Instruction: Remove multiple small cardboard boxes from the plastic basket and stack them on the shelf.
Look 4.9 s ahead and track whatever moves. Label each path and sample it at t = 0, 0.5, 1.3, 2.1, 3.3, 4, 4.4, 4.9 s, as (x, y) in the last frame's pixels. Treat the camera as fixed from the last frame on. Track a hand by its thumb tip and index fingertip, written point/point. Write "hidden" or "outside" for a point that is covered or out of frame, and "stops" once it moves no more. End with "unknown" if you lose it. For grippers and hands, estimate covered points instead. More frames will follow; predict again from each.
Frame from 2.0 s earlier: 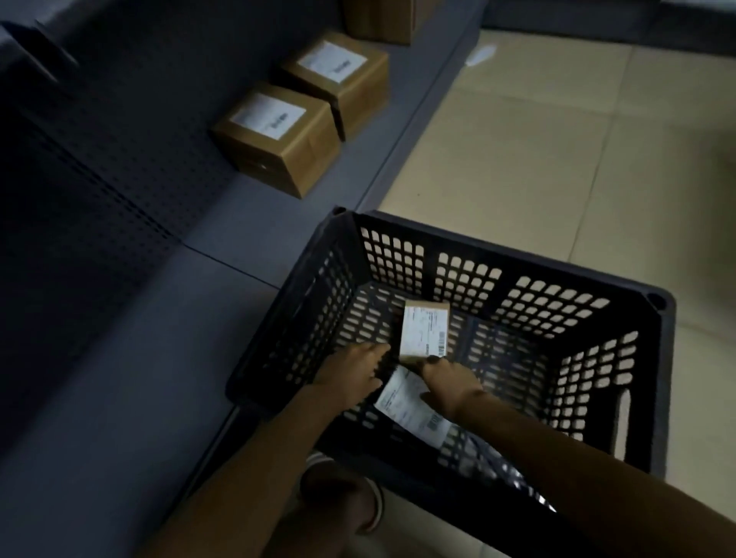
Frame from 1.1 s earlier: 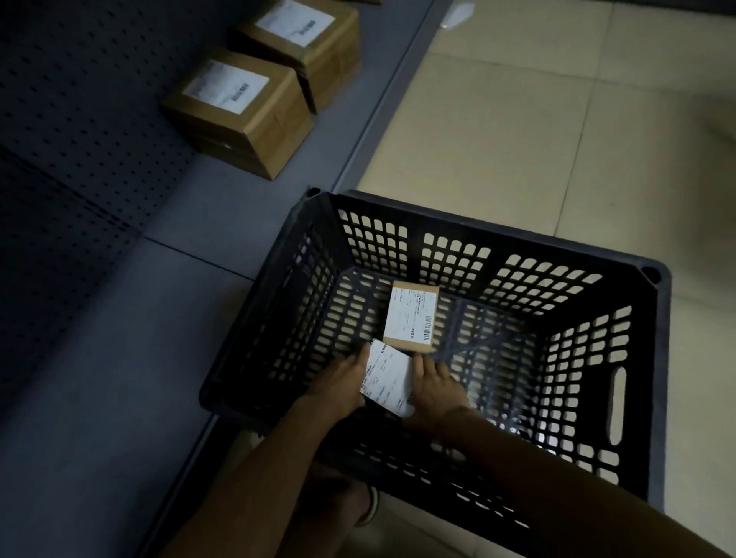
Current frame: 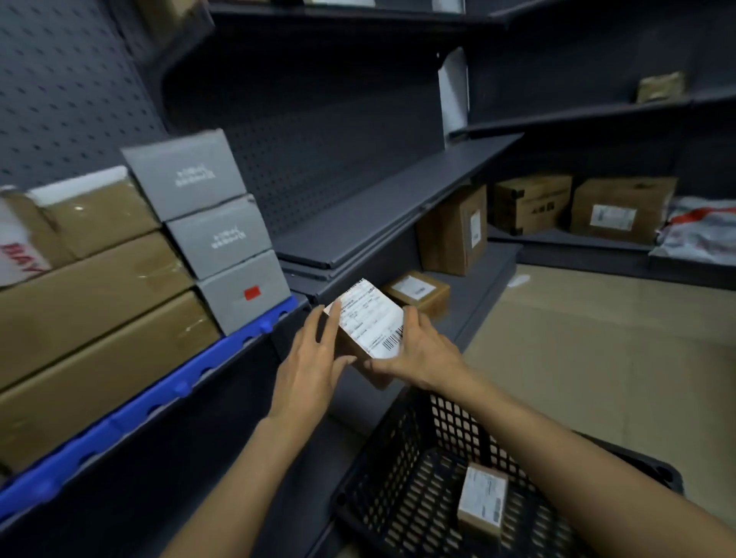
small cardboard box with overhanging white label: (368, 322) (208, 226) hidden outside outside outside outside outside
left hand: (352, 356)/(334, 300) (243, 307)/(139, 203) unknown
right hand: (362, 363)/(399, 313) (205, 282)/(281, 216) unknown

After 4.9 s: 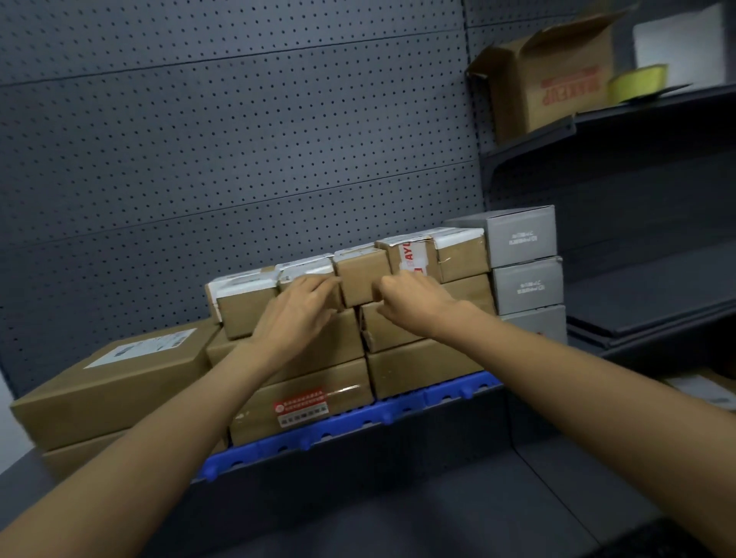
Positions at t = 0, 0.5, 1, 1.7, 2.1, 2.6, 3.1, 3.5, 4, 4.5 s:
small brown cardboard box with flat shipping label: hidden outside outside outside outside outside (717, 457) (649, 336) (440, 235) (191, 241)
left hand: (332, 311)/(336, 277) (541, 400)/(551, 370) outside/(704, 531) outside outside outside (680, 497)/(678, 429) (609, 381)/(603, 313) (420, 296)/(397, 221) (194, 302)/(153, 235)
right hand: (383, 297)/(380, 293) (593, 394)/(591, 384) outside outside outside outside (693, 500)/outside (630, 391)/(692, 309) (440, 293)/(488, 194) (221, 291)/(235, 205)

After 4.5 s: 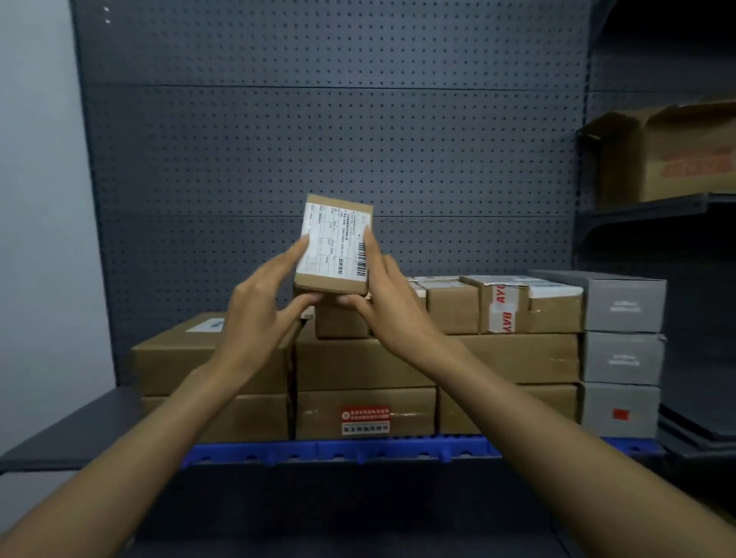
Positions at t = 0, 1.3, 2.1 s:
small brown cardboard box with flat shipping label: (335, 245) (276, 313) (283, 311)
left hand: (317, 298)/(302, 233) (261, 308)/(260, 288) (267, 311)/(265, 285)
right hand: (341, 293)/(373, 221) (288, 304)/(301, 291) (310, 299)/(312, 285)

